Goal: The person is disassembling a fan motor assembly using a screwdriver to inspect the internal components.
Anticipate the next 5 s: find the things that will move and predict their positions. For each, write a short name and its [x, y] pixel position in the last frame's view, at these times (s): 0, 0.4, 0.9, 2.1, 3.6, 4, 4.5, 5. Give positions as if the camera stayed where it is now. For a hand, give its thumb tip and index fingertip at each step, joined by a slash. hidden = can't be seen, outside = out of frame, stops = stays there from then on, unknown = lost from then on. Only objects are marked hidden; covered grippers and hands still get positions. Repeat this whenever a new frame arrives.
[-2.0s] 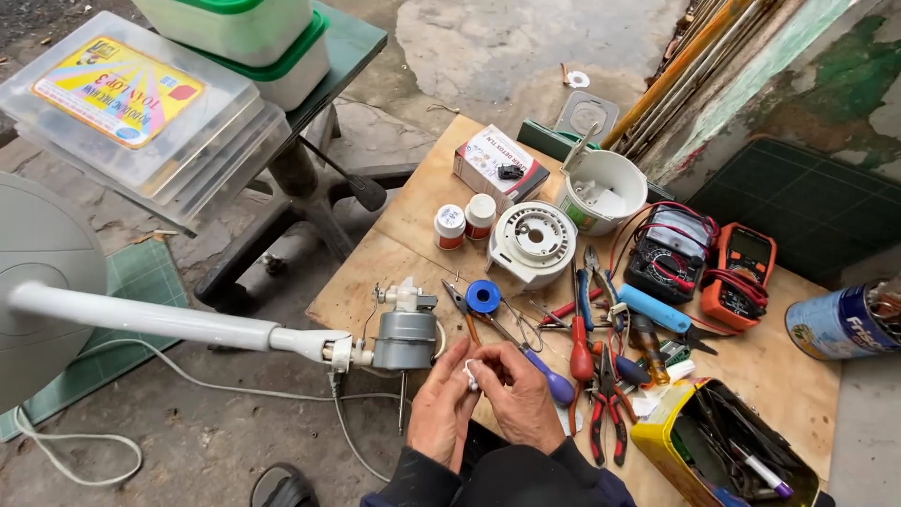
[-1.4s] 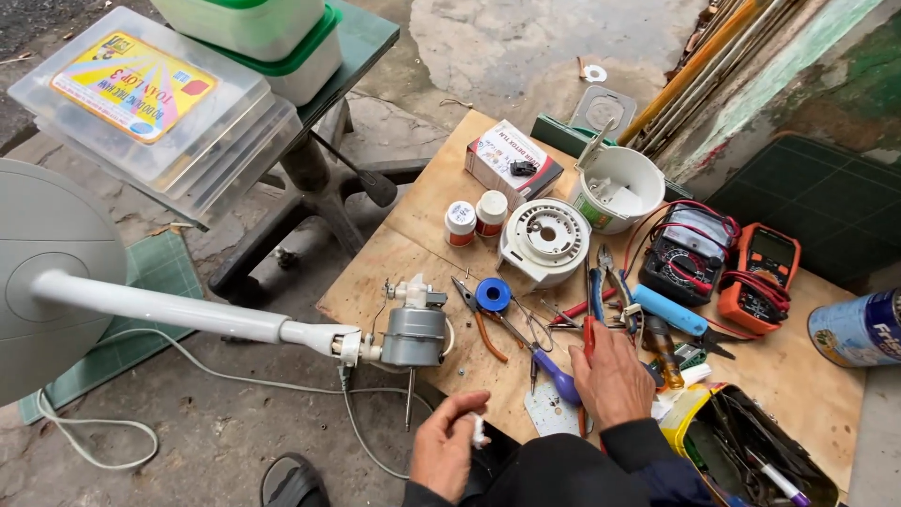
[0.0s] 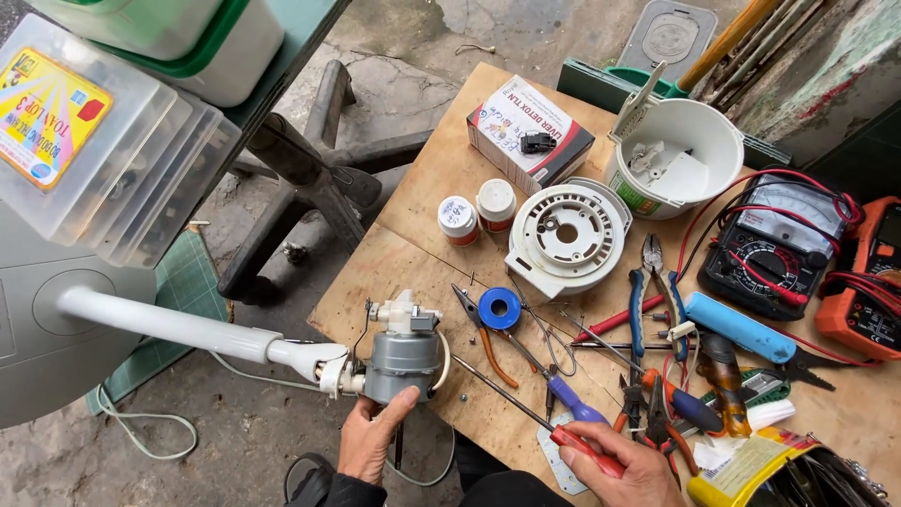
red-handled screwdriver: [552, 431] [541, 449] [533, 444] [501, 491] outside [433, 390] [519, 457] [522, 452]
white pedestal fan with exposed motor: [204, 334] [196, 333] [103, 337] [78, 357] [88, 364] [111, 353] [137, 351] [146, 347]
crumpled white tissue: hidden hidden [224, 461] [268, 458] hidden hidden hidden hidden
left hand: [409, 389]/[394, 381] [389, 389]/[379, 378] [224, 400]/[241, 405] [262, 410]/[280, 405] [381, 399]/[374, 367] [398, 395]/[382, 357] [408, 407]/[396, 380] [404, 409]/[397, 386]
right hand: [564, 455]/[562, 434] [554, 470]/[551, 443] [556, 457]/[546, 421] [541, 481]/[530, 435] [418, 437]/[457, 394] [454, 370]/[459, 372] [551, 469]/[540, 429] [564, 467]/[538, 425]

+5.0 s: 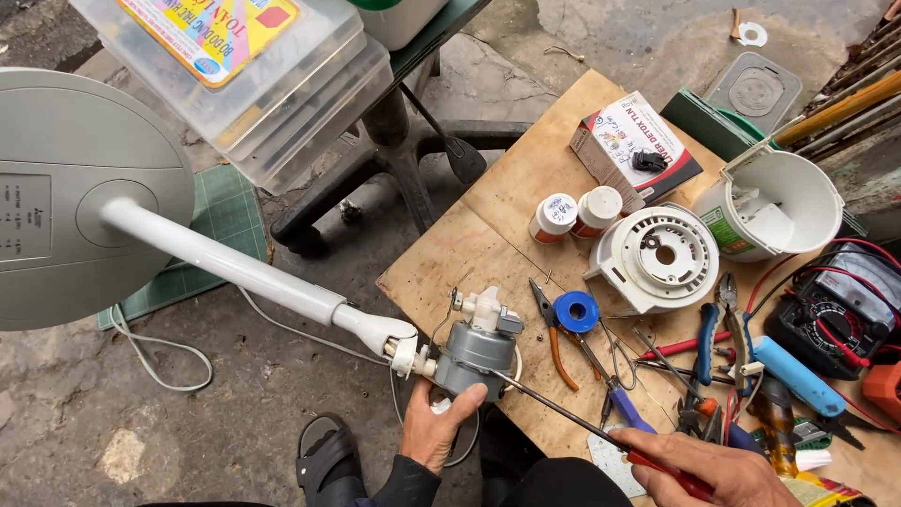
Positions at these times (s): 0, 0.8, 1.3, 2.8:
red-handled screwdriver: [626, 452] [631, 440] [595, 407] [511, 469]
white pedestal fan with exposed motor: [246, 273] [232, 275] [217, 275] [228, 273]
left hand: [477, 388]/[454, 364] [468, 376]/[456, 361] [463, 375]/[456, 361] [440, 360]/[441, 354]
right hand: [635, 473]/[611, 430] [646, 460]/[610, 418] [623, 437]/[590, 390] [515, 505]/[501, 449]

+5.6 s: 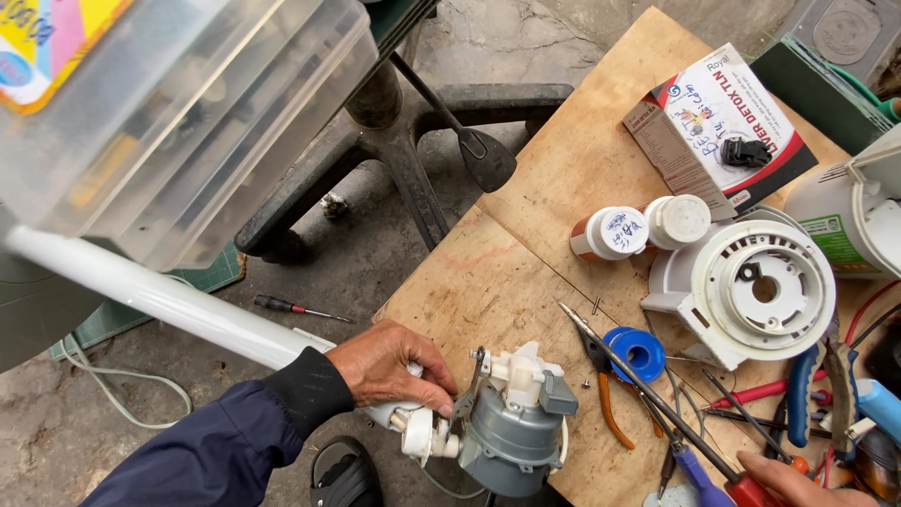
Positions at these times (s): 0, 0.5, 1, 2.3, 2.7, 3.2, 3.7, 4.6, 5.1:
white pedestal fan with exposed motor: [197, 313] [196, 303] [204, 292] [193, 313] [193, 313] [193, 313] [201, 320] [200, 313] [195, 310]
crumpled white tissue: hidden hidden hidden [488, 445] outside [441, 505] [440, 505] [427, 478] [433, 488]
left hand: [450, 412]/[452, 397] [445, 416]/[445, 400] [454, 397]/[452, 381] [480, 461]/[497, 405] outside/[427, 477] [472, 481]/[451, 450] [478, 477]/[443, 455] [421, 480]/[424, 434] [423, 493]/[440, 447]

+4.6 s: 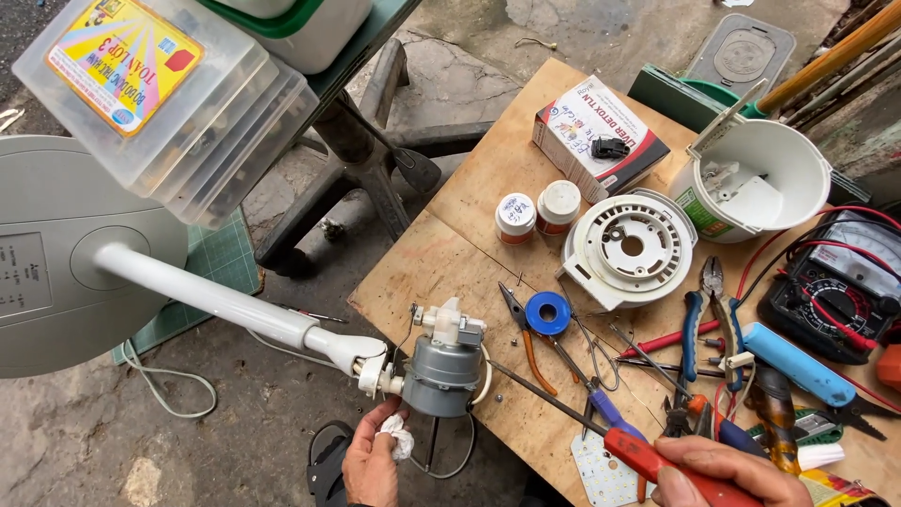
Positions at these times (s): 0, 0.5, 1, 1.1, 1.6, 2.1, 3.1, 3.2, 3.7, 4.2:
red-handled screwdriver: [608, 438] [617, 442] [604, 445] [598, 447] [578, 448] [580, 450] [554, 450] [551, 451] [539, 450] [547, 438]
crumpled white tissue: [397, 437] [402, 445] [406, 431] [406, 432] [410, 433] [414, 443] [403, 450] [406, 453] [413, 447] [376, 413]
left hand: [391, 436]/[396, 402] [392, 446]/[410, 412] [402, 439]/[403, 406] [405, 439]/[407, 409] [406, 440]/[412, 408] [405, 427]/[415, 415] [397, 445]/[417, 419] [397, 433]/[416, 415] [401, 411]/[416, 399] [396, 391]/[397, 383]
right hand: [659, 463]/[667, 458] [681, 461]/[689, 453] [667, 449]/[685, 450] [657, 451]/[675, 448] [626, 445]/[645, 443] [620, 446]/[637, 443] [577, 442]/[592, 437] [566, 445]/[589, 430] [551, 445]/[574, 418] [554, 444]/[587, 408]

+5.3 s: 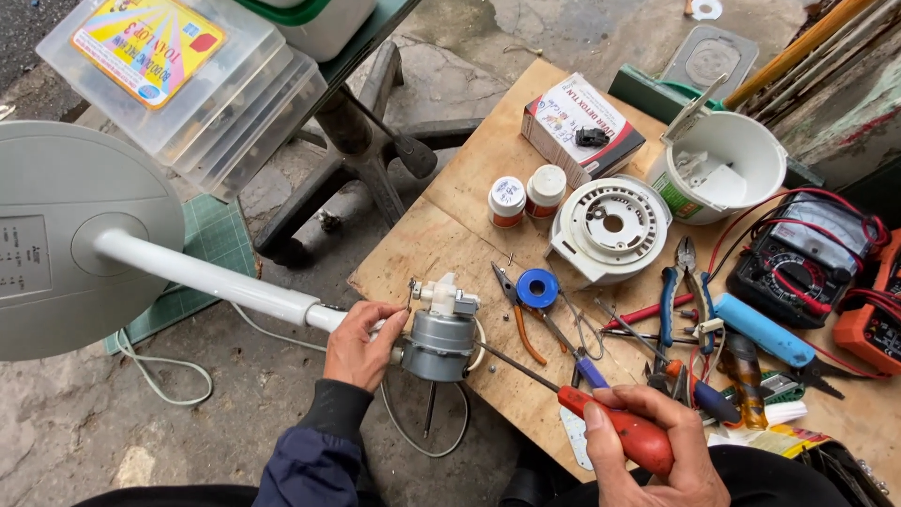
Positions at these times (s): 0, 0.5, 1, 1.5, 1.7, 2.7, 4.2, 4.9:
red-handled screwdriver: [562, 394] [554, 393] [550, 398] [555, 422] [545, 426] [565, 422] [572, 426] [825, 395]
white pedestal fan with exposed motor: [228, 284] [221, 284] [212, 286] [194, 293] [194, 293] [226, 290] stops
crumpled white tissue: [377, 327] [371, 333] [364, 341] [357, 348] [374, 370] [389, 376] [465, 425] [475, 442]
left hand: [403, 315]/[403, 318] [406, 314]/[408, 318] [408, 314]/[410, 311] [385, 326]/[385, 317] [395, 350]/[393, 333] [420, 356]/[405, 335] [478, 374]/[493, 370] [464, 440]/[485, 413]
right hand: [593, 401]/[618, 388] [583, 401]/[608, 387] [584, 403]/[606, 392] [605, 415]/[636, 411] [595, 421]/[625, 410] [602, 432]/[628, 410] [615, 442]/[626, 429] [828, 472]/[810, 397]

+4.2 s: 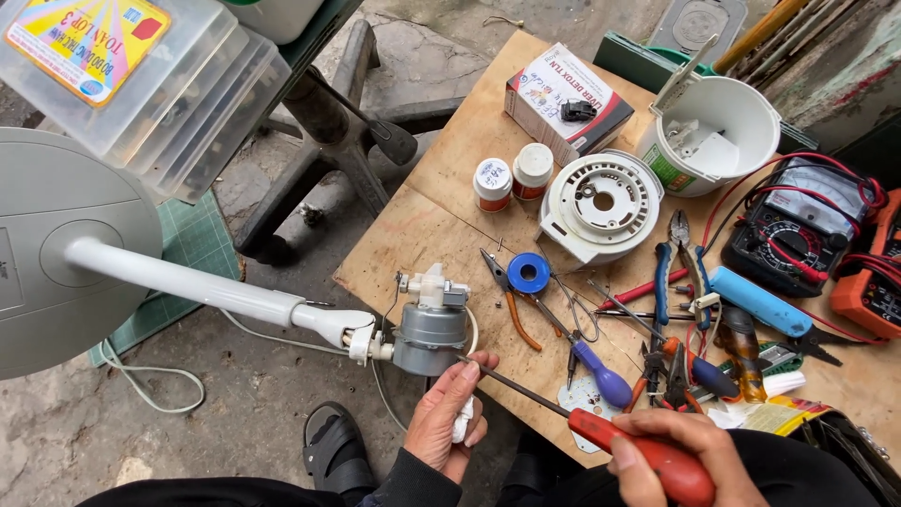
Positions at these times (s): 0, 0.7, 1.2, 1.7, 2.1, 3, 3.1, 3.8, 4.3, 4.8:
red-handled screwdriver: [572, 418] [832, 371] [617, 360] [475, 337] [496, 336] [472, 317] [533, 344] [534, 395] hidden hidden
white pedestal fan with exposed motor: [208, 289] [208, 289] [179, 297] [164, 301] [163, 294] [158, 282] [147, 285] [71, 291] outside outside
crumpled white tissue: [462, 420] [475, 435] [395, 406] hidden hidden hidden hidden hidden hidden hidden
left hand: [473, 367]/[489, 362] [463, 434]/[483, 405] [402, 379]/[405, 365] [427, 368]/[429, 352] [429, 359]/[428, 353] [413, 353]/[408, 334] [413, 360]/[408, 338] [259, 358]/[271, 362] outside outside
right hand: [617, 433]/[627, 418] [837, 451]/[815, 374] [551, 371]/[546, 356] [442, 343]/[444, 328] [470, 335]/[474, 318] [438, 317]/[431, 298] [487, 341]/[496, 297] [490, 371]/[483, 346] unknown

